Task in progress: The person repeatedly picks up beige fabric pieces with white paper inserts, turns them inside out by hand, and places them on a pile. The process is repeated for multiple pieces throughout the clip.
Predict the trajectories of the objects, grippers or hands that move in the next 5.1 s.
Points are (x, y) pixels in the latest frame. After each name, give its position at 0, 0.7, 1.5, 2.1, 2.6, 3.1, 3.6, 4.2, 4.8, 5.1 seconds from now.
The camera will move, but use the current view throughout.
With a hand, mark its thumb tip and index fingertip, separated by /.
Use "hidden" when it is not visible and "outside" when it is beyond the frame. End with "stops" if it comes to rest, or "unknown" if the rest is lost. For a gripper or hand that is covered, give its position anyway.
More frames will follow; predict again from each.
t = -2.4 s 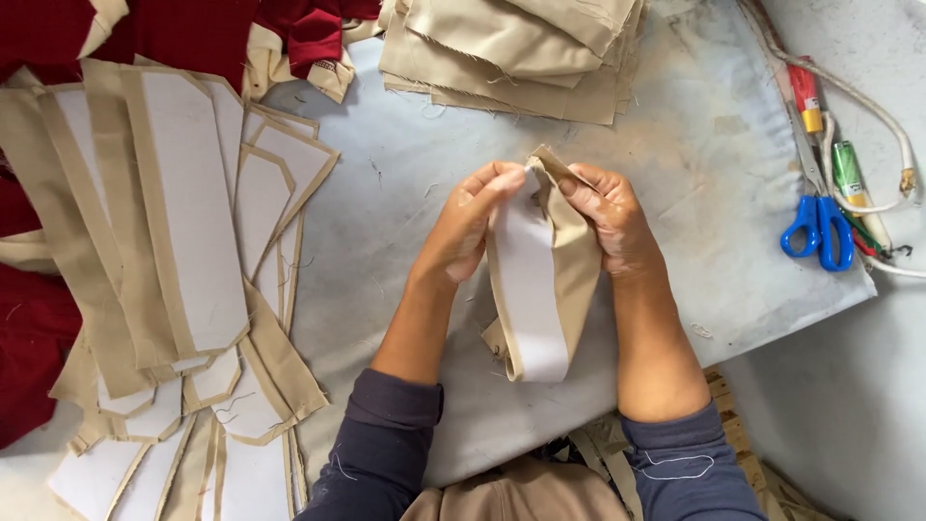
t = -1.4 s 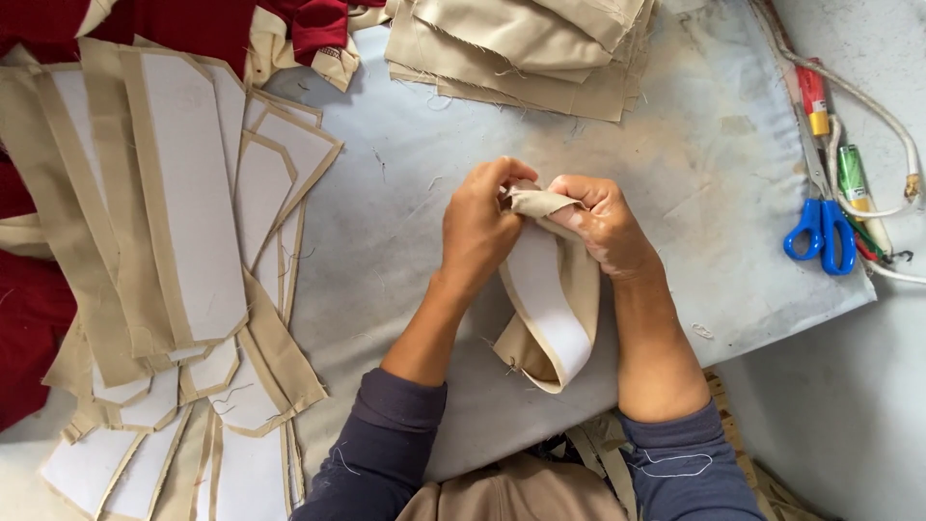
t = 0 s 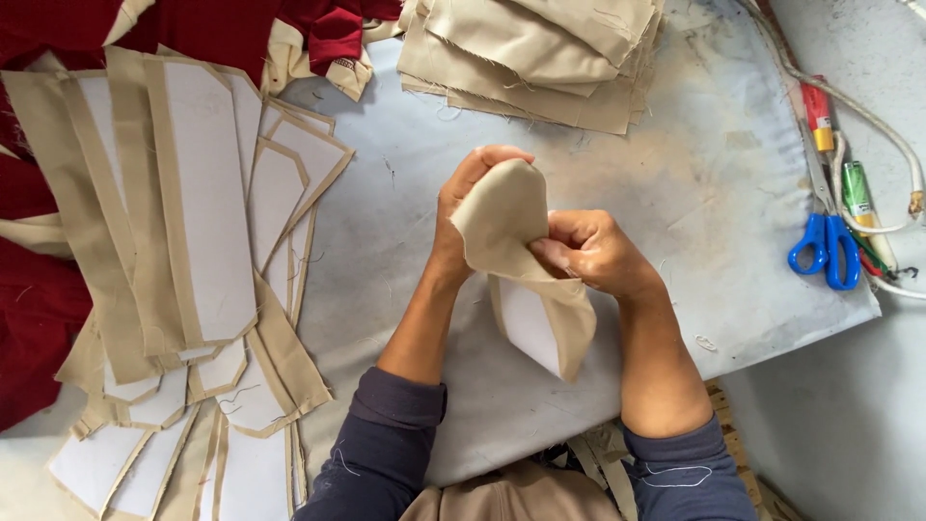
beige fabric cuff with white lining: (524, 268) (536, 294) (558, 244) (513, 241) (526, 271) (529, 292) (539, 284) (556, 299) (558, 296) (558, 288)
left hand: (513, 173)/(522, 155) (487, 164)/(516, 152) (483, 161)/(519, 202) (509, 181)/(480, 104) (516, 208)/(537, 153) (545, 210)/(553, 197) (546, 193)/(548, 204) (572, 256)/(574, 250) (579, 237)/(579, 218) (569, 234)/(570, 212)
right hand: (534, 245)/(527, 246) (550, 211)/(557, 228) (573, 201)/(551, 190) (549, 219)/(534, 193) (528, 211)/(551, 173) (589, 174)/(574, 178) (598, 159)/(586, 173) (596, 164)/(580, 182) (599, 163)/(577, 175) (580, 173)/(573, 182)

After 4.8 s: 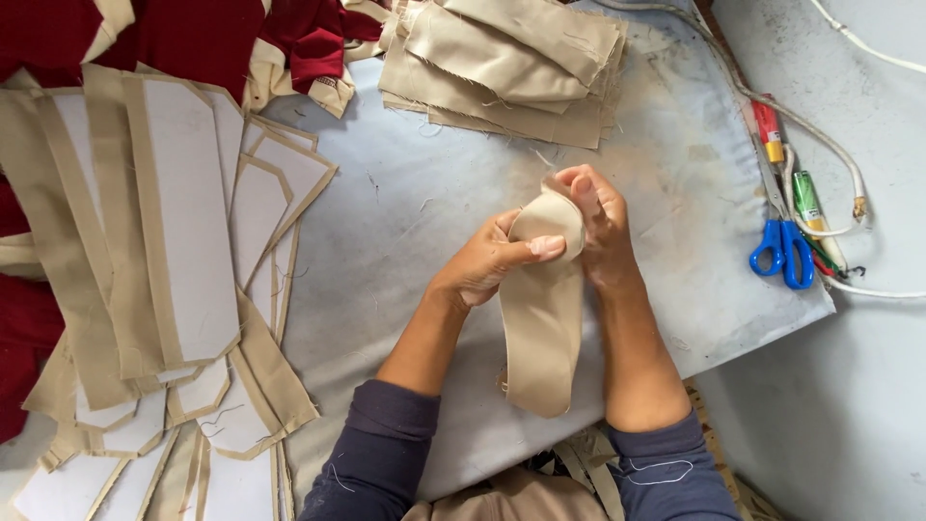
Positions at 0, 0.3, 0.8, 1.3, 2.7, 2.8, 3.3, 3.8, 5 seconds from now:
beige fabric cuff with white lining: (544, 301) (544, 294) (531, 251) (539, 275) (563, 293) (562, 293) (477, 198) (498, 193) (498, 220)
left hand: (562, 244)/(562, 226) (553, 242)/(552, 220) (517, 187)/(509, 160) (543, 206)/(539, 201) (544, 218)/(536, 203) (541, 216)/(529, 205) (377, 143)/(373, 158) (368, 145)/(369, 151) (433, 177)/(415, 144)
right hand: (579, 173)/(557, 185) (561, 184)/(554, 193) (571, 177)/(571, 166) (570, 202)/(546, 206) (537, 209)/(535, 215) (537, 207)/(535, 212) (543, 234)/(541, 215) (625, 170)/(614, 182) (548, 204)/(561, 183)

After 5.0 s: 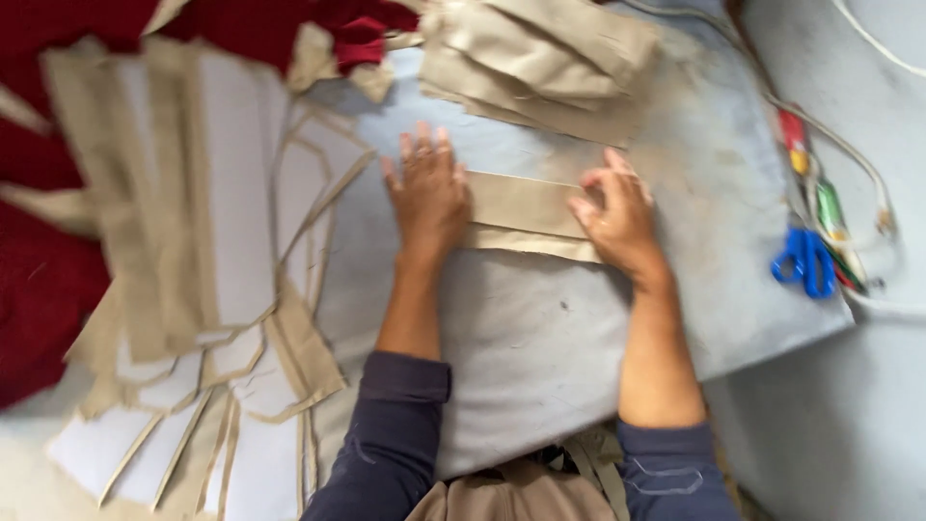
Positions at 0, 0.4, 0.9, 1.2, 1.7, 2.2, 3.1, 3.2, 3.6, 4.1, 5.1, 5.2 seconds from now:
beige fabric cuff with white lining: (521, 217) (609, 176) (704, 169) stops
beige fabric cuff with white lining: (214, 195) (214, 195) (214, 195) (214, 195) (210, 204) (445, 188) (485, 222) (483, 239) (467, 234) (505, 250) (510, 240) (506, 242)
left hand: (462, 169)/(445, 135) (418, 153)/(411, 126) (459, 166)/(443, 139) (457, 163)/(440, 139) (460, 164)/(446, 140) (355, 132)/(409, 119) (446, 125)/(425, 148) (435, 122)/(447, 157) (448, 137)/(432, 127) (495, 144)/(481, 147) (509, 126)/(505, 161) (513, 135)/(503, 155)
right hand: (573, 203)/(587, 183) (685, 196)/(682, 176) (533, 174)/(529, 158) (245, 260)/(252, 253) (215, 234)/(260, 231) (473, 173)/(485, 153) (487, 172)/(488, 170) (478, 177)/(477, 174) (474, 188)/(479, 184) (520, 153)/(523, 152) (556, 122)/(559, 138) (549, 128)/(554, 140)

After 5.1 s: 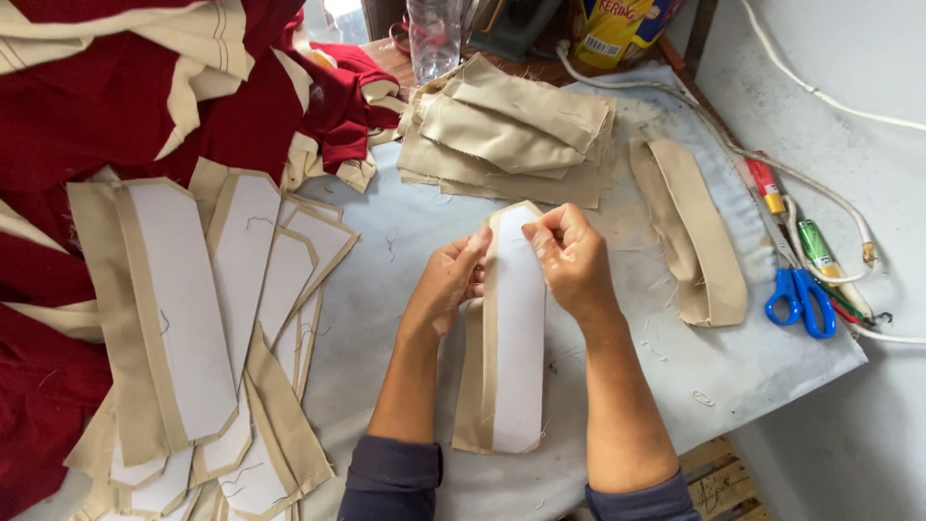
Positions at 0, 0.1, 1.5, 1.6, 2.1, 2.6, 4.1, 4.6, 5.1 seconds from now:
beige fabric cuff with white lining: (502, 330) (499, 331) (507, 338) (505, 337) (501, 337) (519, 327) (512, 332) (537, 280) (525, 269)
left hand: (488, 230)/(489, 257) (493, 236)/(487, 252) (518, 240)/(520, 239) (515, 238)/(516, 240) (505, 234)/(510, 235) (498, 260)/(500, 247) (482, 251)/(476, 250) (506, 277)/(507, 255) (512, 262)/(513, 225)
right hand: (528, 224)/(533, 237) (523, 229)/(530, 239) (526, 226)/(533, 215) (522, 229)/(527, 224) (505, 239)/(479, 236) (522, 220)/(517, 234) (498, 266)/(488, 237) (586, 212)/(578, 185) (563, 287)/(544, 255)

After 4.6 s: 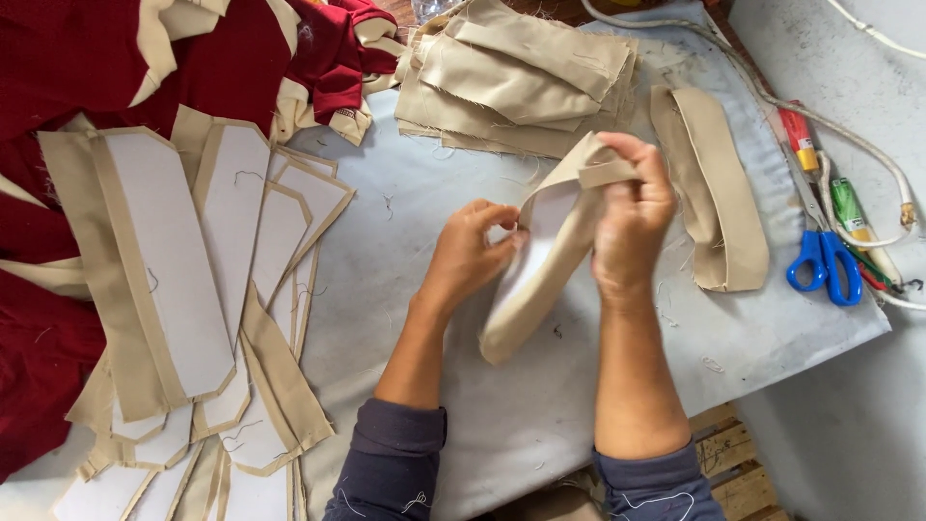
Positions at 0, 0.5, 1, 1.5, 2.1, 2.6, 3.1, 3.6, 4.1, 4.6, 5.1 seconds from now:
beige fabric cuff with white lining: (553, 246) (541, 234) (522, 220) (509, 259) (532, 278) (525, 262) (527, 252) (518, 268) (510, 266) (525, 281) (524, 272)
left hand: (518, 242)/(520, 218) (525, 225)/(528, 185) (465, 193)/(495, 228) (475, 197)/(464, 145) (518, 208)/(525, 192) (484, 188)/(496, 197) (498, 206)/(505, 187) (506, 197)/(513, 200) (488, 180)/(498, 182) (529, 214)/(527, 215) (527, 196)/(523, 193)
right hand: (611, 170)/(604, 138) (582, 254)/(562, 218) (560, 158)/(563, 149) (506, 229)/(521, 158) (560, 175)/(543, 172) (541, 165)/(538, 198) (545, 160)/(544, 199) (540, 166)/(537, 200) (569, 149)/(557, 161) (536, 173)/(536, 182) (552, 159)/(551, 165)

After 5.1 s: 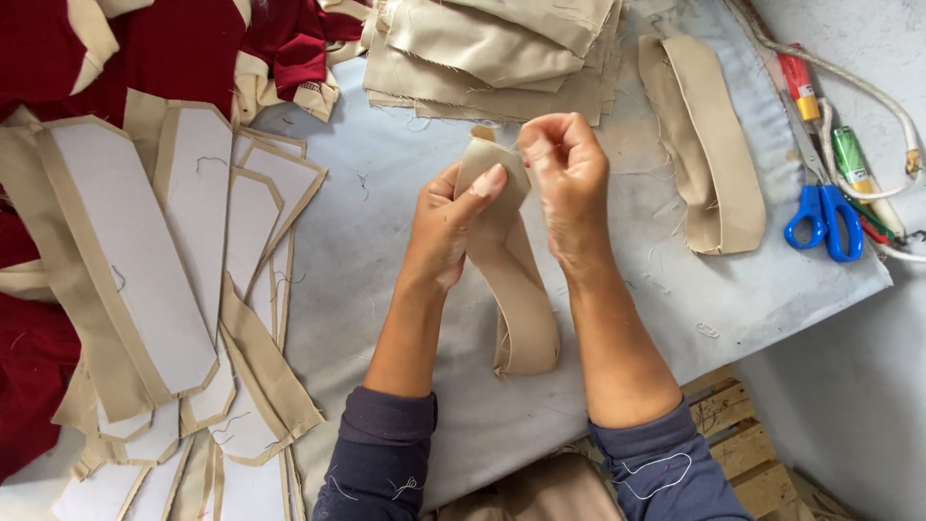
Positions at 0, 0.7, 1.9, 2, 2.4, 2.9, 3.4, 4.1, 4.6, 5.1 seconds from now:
beige fabric cuff with white lining: (506, 253) (513, 252) (476, 187) (470, 187) (471, 197) (463, 184) (391, 162) (337, 187) (350, 177) (417, 168)
left hand: (505, 171)/(501, 168) (501, 163)/(455, 132) (440, 143)/(453, 150) (418, 138)/(436, 153) (420, 142)/(427, 160) (424, 138)/(434, 155) (364, 145)/(373, 151) (258, 168)/(278, 167) (272, 167)/(282, 160) (277, 157)/(281, 179)
right hand: (529, 129)/(529, 135) (508, 157)/(515, 148) (510, 161)/(503, 161) (506, 154)/(499, 171) (480, 161)/(468, 174) (490, 165)/(499, 144) (474, 216)/(467, 220) (458, 229)/(456, 227) (476, 198)/(459, 170) (560, 172)/(535, 151)

